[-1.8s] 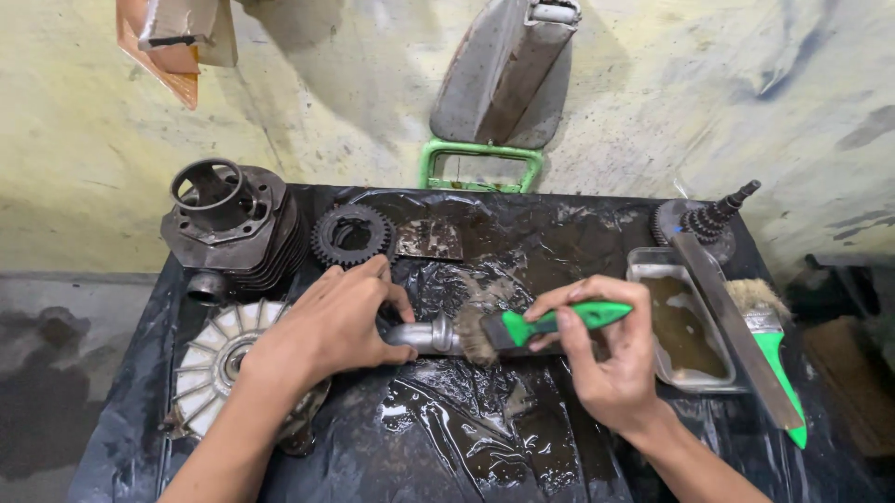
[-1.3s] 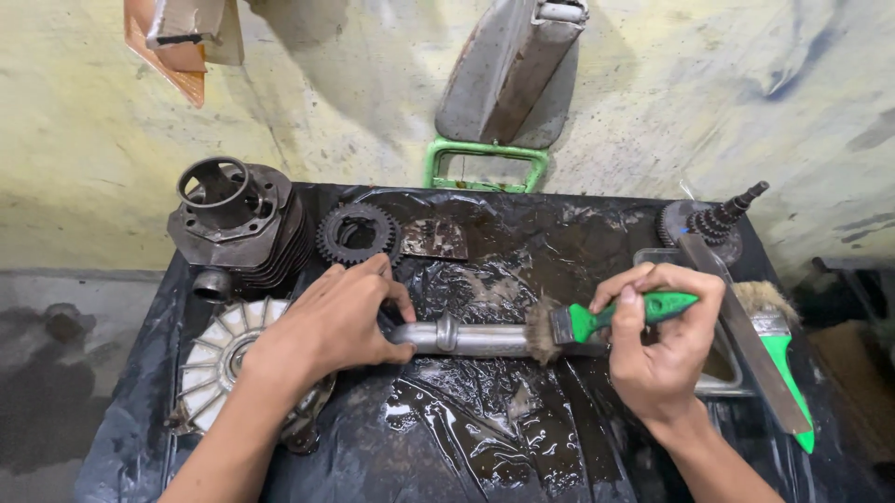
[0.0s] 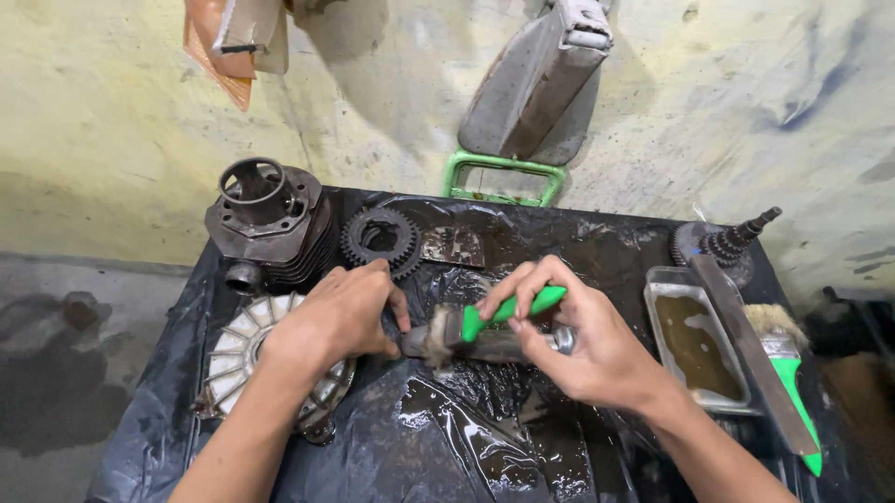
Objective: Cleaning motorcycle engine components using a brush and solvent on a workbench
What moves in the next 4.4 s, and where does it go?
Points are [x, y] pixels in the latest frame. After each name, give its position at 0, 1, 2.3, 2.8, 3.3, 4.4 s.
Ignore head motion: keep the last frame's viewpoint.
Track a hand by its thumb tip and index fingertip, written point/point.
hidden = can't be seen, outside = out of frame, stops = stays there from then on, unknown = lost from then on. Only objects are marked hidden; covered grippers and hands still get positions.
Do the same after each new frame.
green-handled paintbrush with dark ferrule: [492, 314] [479, 300] [561, 302] [600, 324] [559, 344] [568, 343]
left hand: [393, 361]/[402, 332] [412, 291]/[421, 286] [441, 341]/[440, 329] stops
right hand: [514, 323]/[524, 317] [502, 301]/[510, 282] [584, 283]/[602, 278] [608, 314]/[637, 320] [580, 350]/[597, 351] [577, 325]/[593, 317]

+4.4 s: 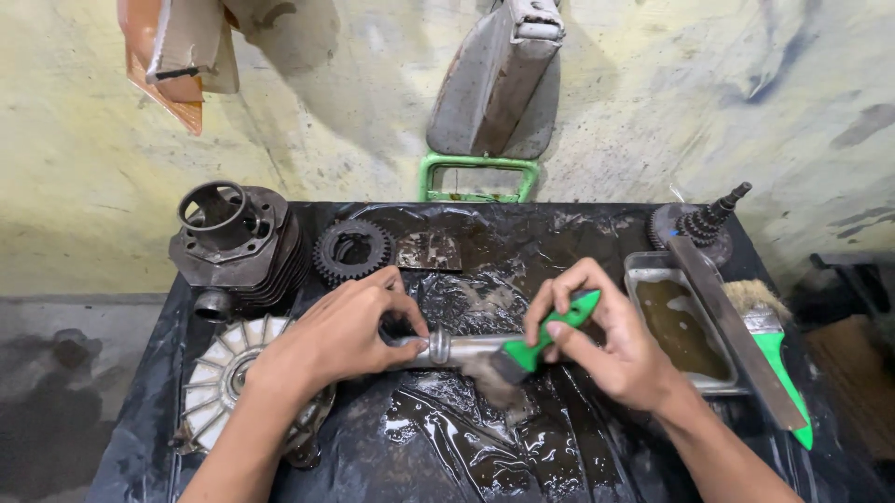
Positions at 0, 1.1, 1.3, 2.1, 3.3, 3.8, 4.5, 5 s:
green-handled paintbrush with dark ferrule: [540, 342] [557, 304] [541, 301] [528, 306] [593, 300] [534, 305] [536, 301] [637, 289]
right hand: [547, 323]/[562, 314] [577, 273]/[592, 261] [562, 278]/[574, 264] [546, 289]/[555, 272] [614, 260]/[628, 243] [555, 284]/[563, 266] [553, 282]/[556, 260] [657, 238]/[670, 224]

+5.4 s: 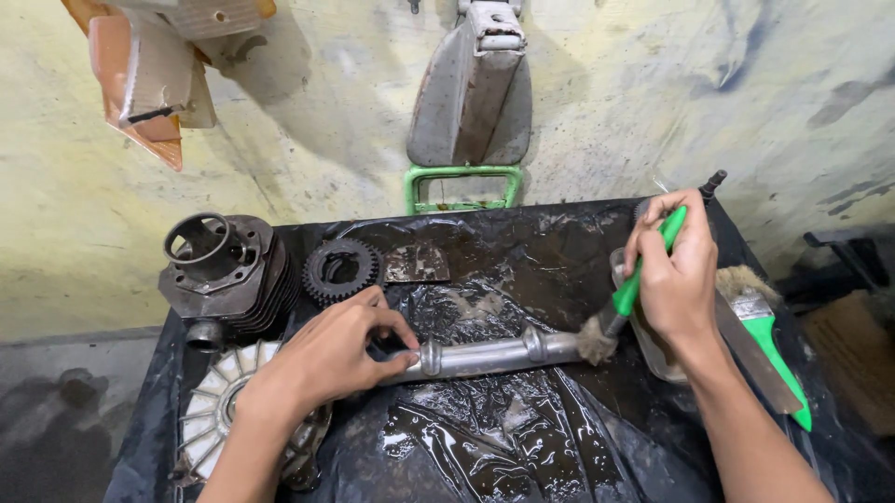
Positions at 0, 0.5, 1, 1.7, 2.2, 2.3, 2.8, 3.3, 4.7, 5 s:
green-handled paintbrush with dark ferrule: [632, 285] [616, 283] [621, 284] [566, 318] [529, 311] [514, 318] [555, 309] [507, 314] [501, 324] [528, 317]
right hand: [644, 227]/[647, 214] [637, 233]/[642, 215] [638, 237]/[642, 217] [574, 290]/[577, 282] [545, 286]/[549, 270] [528, 294]/[534, 279] [558, 273]/[566, 266] [514, 303]/[516, 282] [525, 327]/[538, 318] [558, 327]/[566, 313]

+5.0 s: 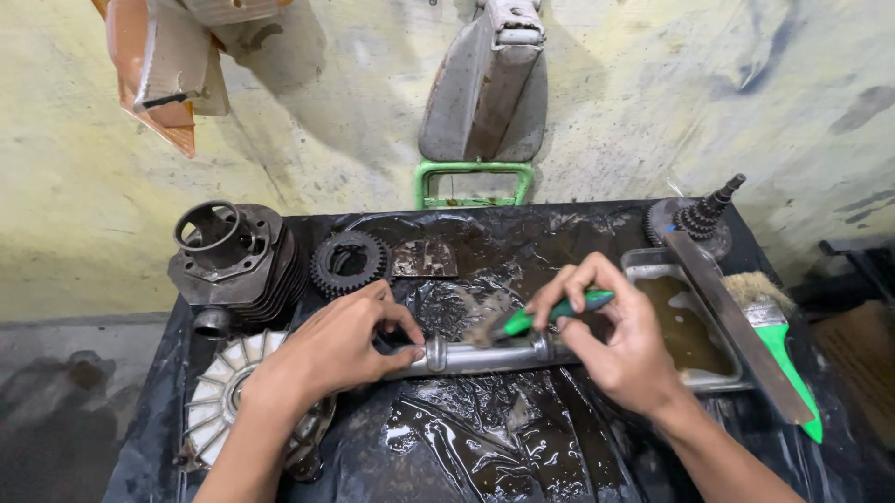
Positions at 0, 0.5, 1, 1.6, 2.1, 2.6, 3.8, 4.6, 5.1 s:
green-handled paintbrush with dark ferrule: [537, 317] [509, 327] [550, 325] [509, 334] [509, 340] [537, 337] [527, 333] [500, 345] [538, 337]
right hand: [567, 328]/[577, 314] [532, 333]/[548, 332] [569, 325]/[588, 310] [538, 346]/[520, 344] [532, 353]/[523, 357] [559, 347]/[554, 338] [540, 343]/[534, 325] [525, 358]/[512, 337] [556, 343]/[554, 321]

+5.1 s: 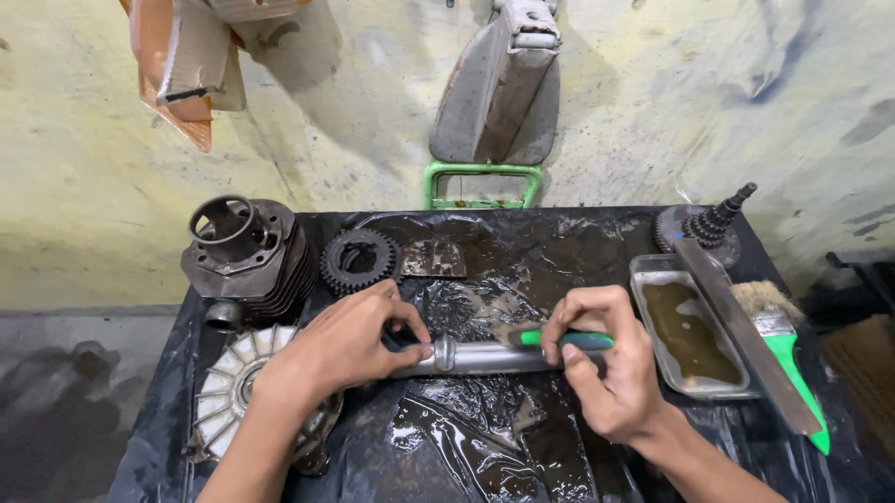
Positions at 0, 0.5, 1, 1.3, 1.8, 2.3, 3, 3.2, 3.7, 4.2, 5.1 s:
green-handled paintbrush with dark ferrule: [550, 338] [516, 350] [522, 365] [568, 341] [550, 321] [543, 312] [549, 314] [556, 311] [528, 315] [540, 319] [569, 310]
right hand: [568, 344]/[566, 323] [544, 367]/[533, 349] [542, 356]/[570, 346] [595, 325]/[606, 303] [584, 306]/[604, 287] [572, 290]/[589, 264] [574, 289]/[589, 264] [584, 287]/[598, 260] [553, 297]/[560, 271] [559, 299]/[567, 279] [596, 280]/[605, 262]

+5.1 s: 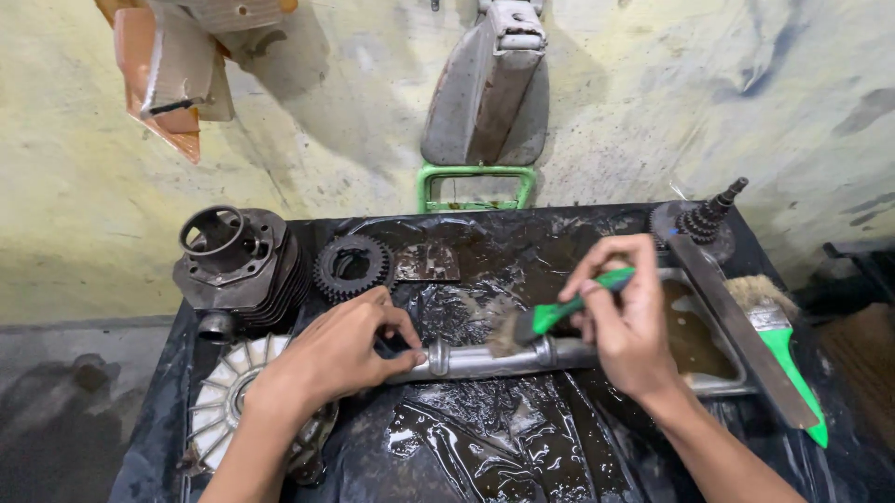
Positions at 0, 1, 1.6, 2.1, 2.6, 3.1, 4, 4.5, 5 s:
green-handled paintbrush with dark ferrule: [562, 310] [575, 309] [568, 308] [641, 293] [639, 297] [643, 293] [640, 301] [634, 321] [563, 340]
right hand: [588, 279]/[596, 261] [608, 271]/[618, 254] [600, 275]/[605, 253] [674, 224]/[677, 222] [673, 227]/[675, 225] [672, 243]/[683, 223] [669, 245]/[679, 233] [649, 261]/[652, 243] [559, 315]/[563, 273]

